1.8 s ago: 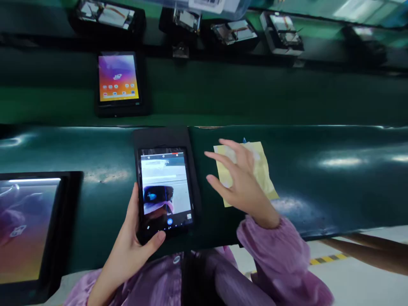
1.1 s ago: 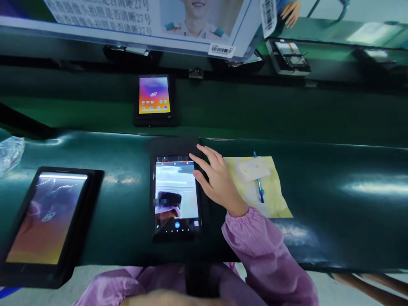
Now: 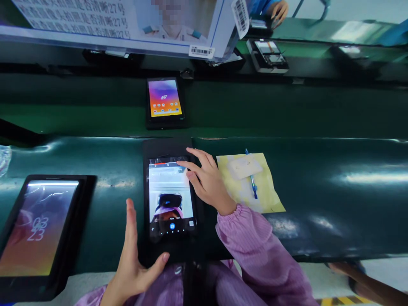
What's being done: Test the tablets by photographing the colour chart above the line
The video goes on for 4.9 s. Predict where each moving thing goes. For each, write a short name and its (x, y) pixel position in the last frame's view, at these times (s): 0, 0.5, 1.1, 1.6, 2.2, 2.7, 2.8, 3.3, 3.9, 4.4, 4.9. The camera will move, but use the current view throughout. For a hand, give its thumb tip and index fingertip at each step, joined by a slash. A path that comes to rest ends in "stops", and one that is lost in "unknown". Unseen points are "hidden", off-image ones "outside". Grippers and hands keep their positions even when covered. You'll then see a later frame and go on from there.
black tablet: (171, 196) (170, 198) (170, 197) (170, 197) (167, 197) (167, 198) (166, 199) (143, 114) (161, 99) stops
black tablet: (164, 99) (164, 99) (164, 99) (164, 99) (164, 99) (164, 99) (164, 99) (164, 99) (245, 83) (263, 73) (215, 130)
left hand: (162, 245)/(129, 213) (171, 238)/(142, 200) (165, 231)/(143, 200) (164, 229)/(146, 201) (163, 229)/(147, 202) (164, 228)/(146, 202) (163, 226)/(143, 199) (156, 137)/(130, 119) (147, 158)/(140, 144) (150, 161)/(147, 149) (147, 159)/(149, 150)
right hand: (187, 170)/(177, 163) (186, 169)/(177, 162) (191, 172)/(181, 173) (183, 173)/(174, 166) (159, 179)/(156, 169) (208, 194)/(202, 186) (205, 193)/(200, 184) (234, 131)/(238, 119) (245, 117)/(246, 116) (260, 99)/(256, 103) unknown

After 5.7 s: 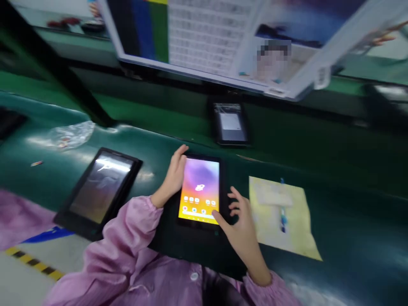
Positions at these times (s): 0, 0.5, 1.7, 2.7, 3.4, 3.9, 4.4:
black tablet: (200, 190) (176, 186) (194, 205) (188, 169) (189, 172) stops
left hand: (181, 154)/(184, 146) (188, 158)/(185, 146) (169, 179)/(174, 159) (191, 240)/(113, 191) (186, 233)/(111, 195) (189, 234)/(115, 186) (187, 235)/(111, 196)
right hand: (215, 207)/(229, 187) (214, 194)/(230, 177) (223, 187)/(214, 178) unknown

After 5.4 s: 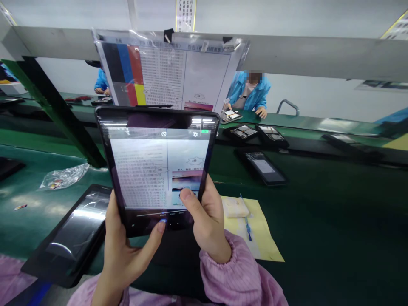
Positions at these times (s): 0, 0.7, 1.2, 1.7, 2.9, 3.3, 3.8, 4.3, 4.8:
black tablet: (159, 170) (188, 165) (183, 181) (177, 216) (175, 222) (176, 220) stops
small white block: (235, 208) hidden hidden hidden hidden (203, 183) (194, 182) stops
left hand: (157, 217)/(114, 183) (164, 229)/(119, 184) (165, 207)/(166, 186) (158, 215)/(161, 206) (161, 236)/(151, 213) (163, 244)/(151, 212) (170, 246)/(153, 212) stops

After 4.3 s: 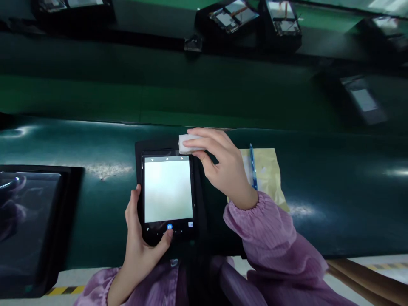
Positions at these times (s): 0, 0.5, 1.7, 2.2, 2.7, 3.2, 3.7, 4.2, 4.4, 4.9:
small white block: (193, 144) (192, 144) (194, 150) (193, 151) (196, 150) (195, 149) (195, 149) (264, 156) (261, 156) (261, 156)
right hand: (201, 147)/(185, 148) (201, 147)/(183, 148) (212, 152)/(182, 153) (209, 152)/(182, 154) (208, 151)/(185, 154) (207, 151)/(184, 153) (206, 150)/(184, 152) (256, 150)/(252, 133) (201, 159)/(187, 148) (196, 160)/(183, 151)

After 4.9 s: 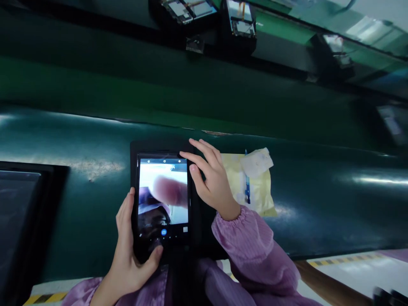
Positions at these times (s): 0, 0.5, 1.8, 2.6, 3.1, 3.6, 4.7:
left hand: (160, 234)/(131, 195) (159, 232)/(130, 196) (157, 232)/(130, 196) (159, 234)/(131, 196) (159, 234)/(131, 197) (159, 234)/(129, 197) (160, 235)/(133, 206)
right hand: (194, 164)/(180, 153) (189, 173)/(182, 177) (190, 167)/(181, 152) (191, 167)/(181, 153) (189, 181)/(180, 184) (170, 184)/(162, 172) (216, 204)/(198, 181)

